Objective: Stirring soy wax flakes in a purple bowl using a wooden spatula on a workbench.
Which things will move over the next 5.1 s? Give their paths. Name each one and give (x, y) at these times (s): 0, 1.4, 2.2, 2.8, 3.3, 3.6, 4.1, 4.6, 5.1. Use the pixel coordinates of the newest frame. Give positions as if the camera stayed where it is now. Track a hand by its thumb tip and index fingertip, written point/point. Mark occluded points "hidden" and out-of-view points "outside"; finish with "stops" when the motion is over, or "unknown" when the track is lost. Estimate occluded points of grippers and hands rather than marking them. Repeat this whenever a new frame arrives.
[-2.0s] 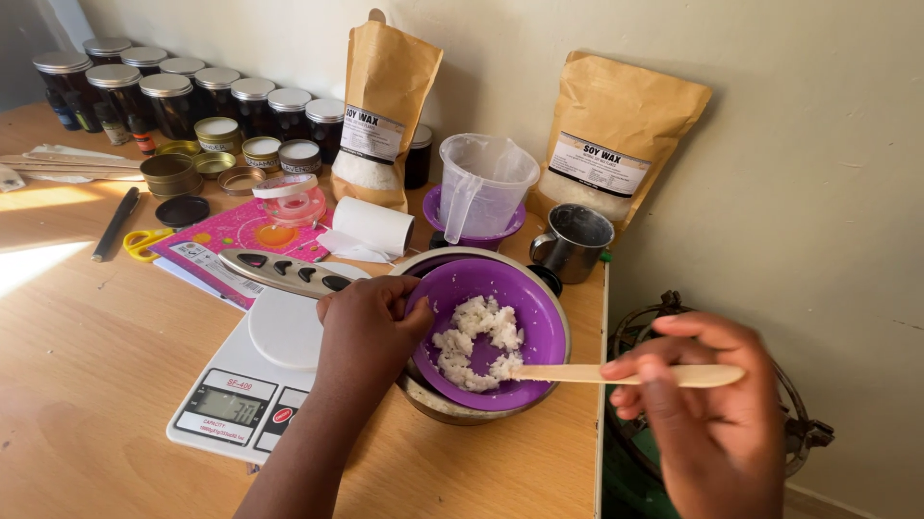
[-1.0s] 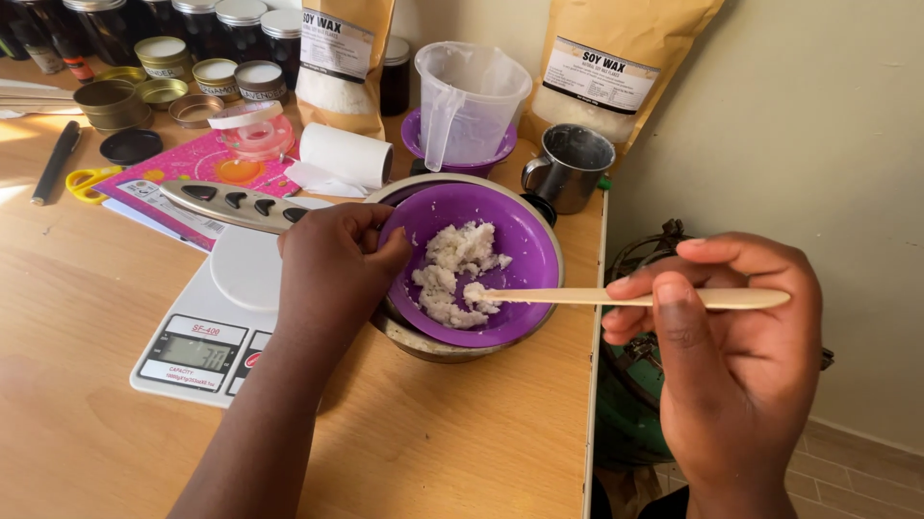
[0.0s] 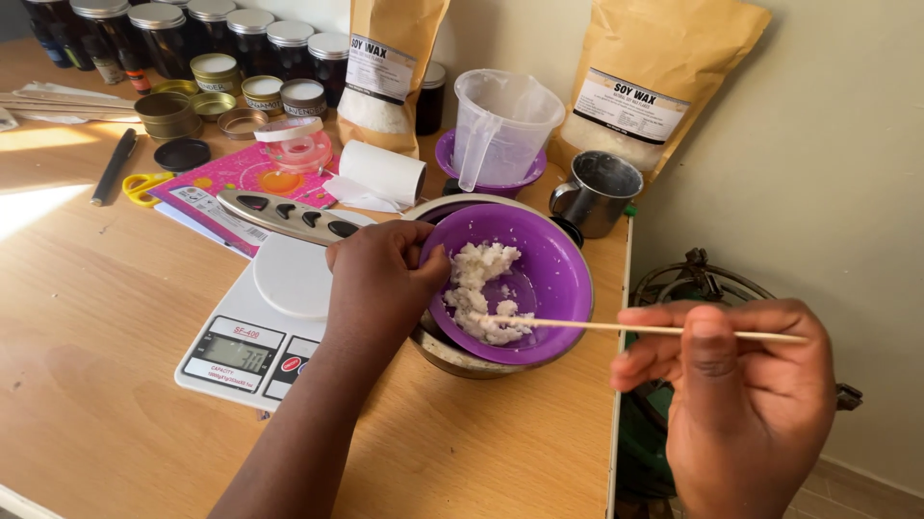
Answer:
wooden spatula: (642, 329) (605, 310) (625, 333) (611, 305) (608, 323) (667, 310) (619, 325) (676, 334) (606, 314)
right hand: (704, 315)/(707, 331) (634, 317)/(638, 325) (641, 331)/(659, 342) (670, 320)/(667, 321) (647, 324)/(652, 334) (734, 318)/(730, 317) (669, 326)/(665, 341) (737, 328)/(740, 338) (622, 330)/(632, 333)

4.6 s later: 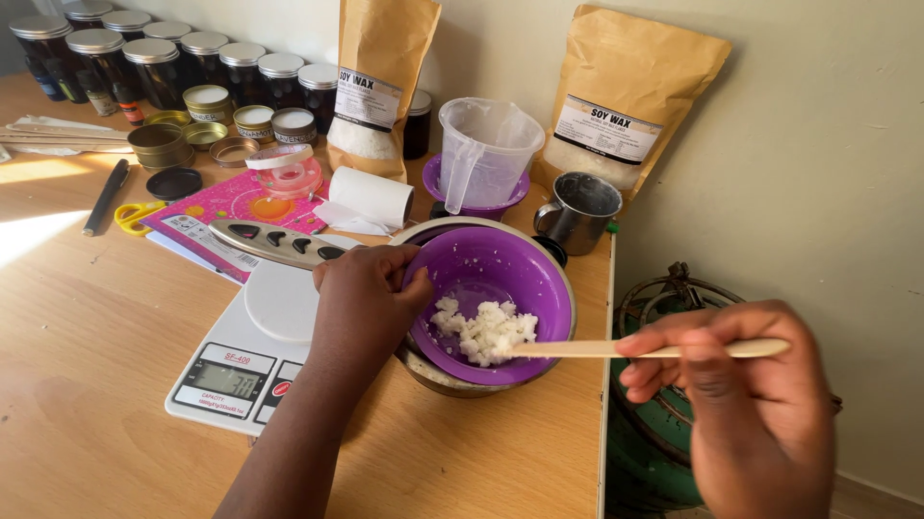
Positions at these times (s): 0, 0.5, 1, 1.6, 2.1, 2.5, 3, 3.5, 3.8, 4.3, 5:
wooden spatula: (647, 349) (582, 331) (582, 342) (633, 349) (576, 318) (629, 317) (608, 328) (603, 338) (554, 330) (589, 318) (635, 358)
right hand: (701, 341)/(706, 351) (597, 347)/(607, 349) (620, 344)/(623, 354) (675, 324)/(678, 348) (599, 334)/(603, 327) (698, 315)/(688, 310) (656, 328)/(654, 329) (631, 336)/(637, 340) (587, 347)/(590, 346) (631, 335)/(636, 334) (690, 340)/(688, 348)

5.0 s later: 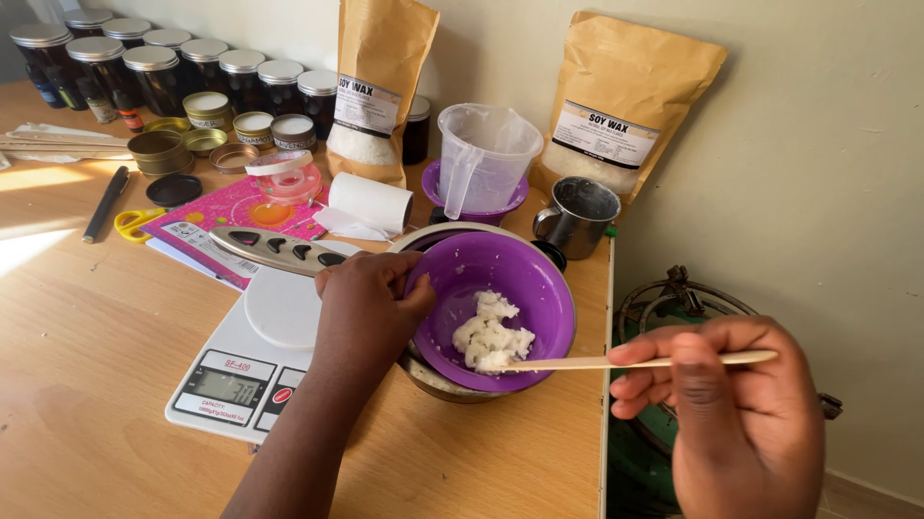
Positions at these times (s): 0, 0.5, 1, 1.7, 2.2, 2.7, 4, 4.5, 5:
wooden spatula: (635, 362) (560, 324) (615, 322) (610, 333) (583, 325) (617, 349) (609, 361) (568, 333) (608, 334)
right hand: (689, 343)/(688, 352) (593, 345)/(591, 336) (670, 319)/(659, 320) (645, 336)/(649, 339) (645, 337)/(633, 335) (690, 352)/(681, 354) (645, 357)/(653, 356) (600, 349)/(606, 348) (640, 345)/(653, 346)

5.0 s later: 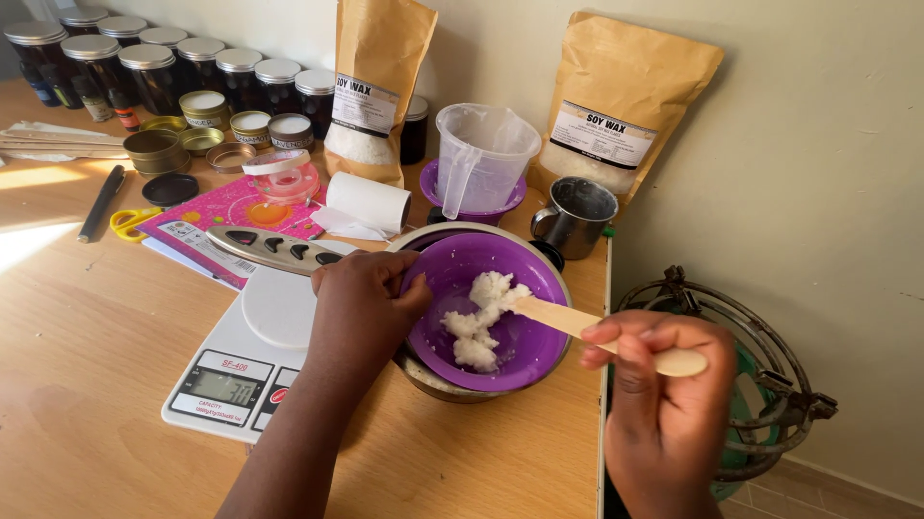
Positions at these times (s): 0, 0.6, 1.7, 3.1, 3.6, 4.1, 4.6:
wooden spatula: (606, 333) (630, 342) (580, 339) (611, 319) (611, 335) (552, 338) (596, 355)
right hand: (639, 343)/(651, 345) (705, 339)/(691, 336) (633, 329)/(624, 336) (682, 334)/(673, 328) (674, 337)/(663, 339) (594, 349)/(592, 353) (663, 348)/(649, 354)

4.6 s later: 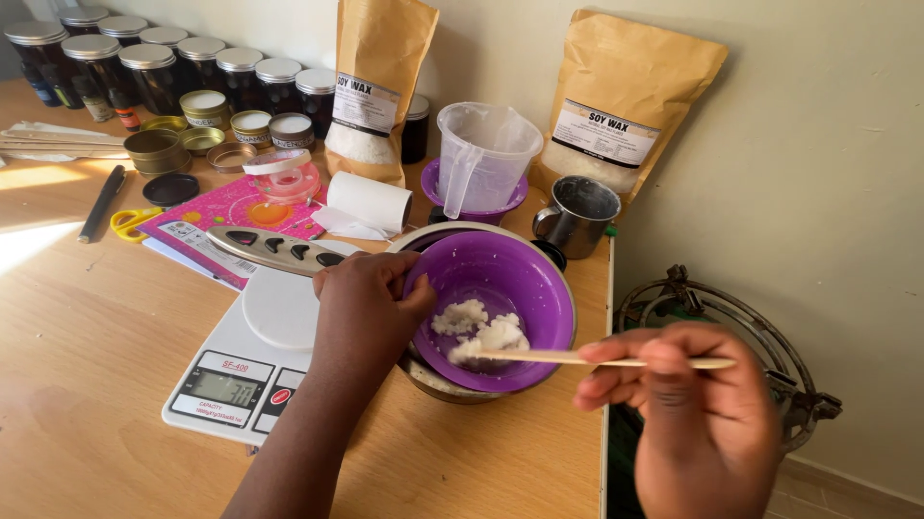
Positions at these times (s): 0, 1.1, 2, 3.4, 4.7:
wooden spatula: (601, 359) (614, 326) (588, 338) (588, 320) (587, 352)
right hand: (670, 352)/(655, 358) (675, 332)/(658, 323) (660, 346)/(640, 339) (624, 336)/(616, 315) (658, 366)/(622, 355)

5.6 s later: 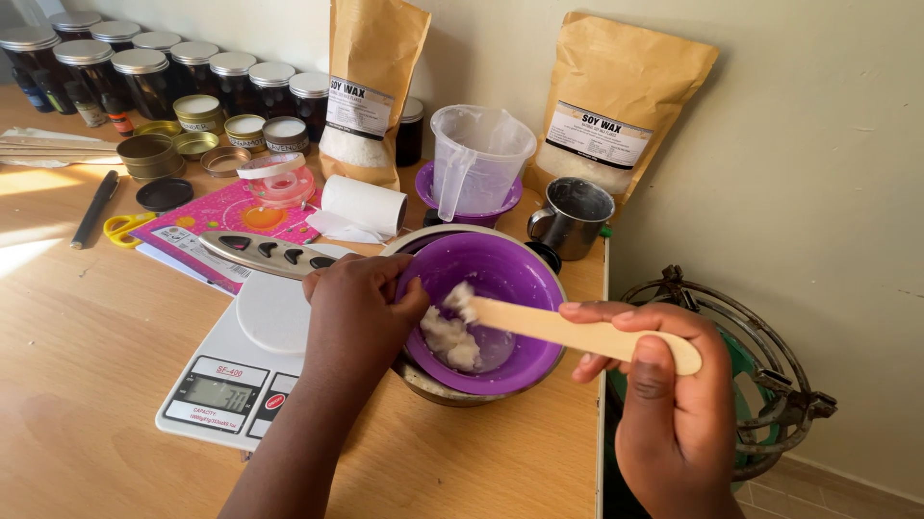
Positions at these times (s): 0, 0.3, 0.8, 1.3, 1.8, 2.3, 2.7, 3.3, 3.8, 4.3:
wooden spatula: (583, 333) (571, 365) (610, 341) (564, 347) (585, 339) (613, 348) (556, 348) (625, 330) (632, 331) (630, 324)
right hand: (647, 349)/(618, 336) (626, 361)/(594, 360) (692, 356)/(667, 340) (599, 373)/(576, 356) (649, 348)/(622, 341) (684, 365)/(652, 357) (619, 365)/(589, 358) (701, 351)/(676, 331) (710, 330)/(688, 322) (705, 340)/(678, 323)

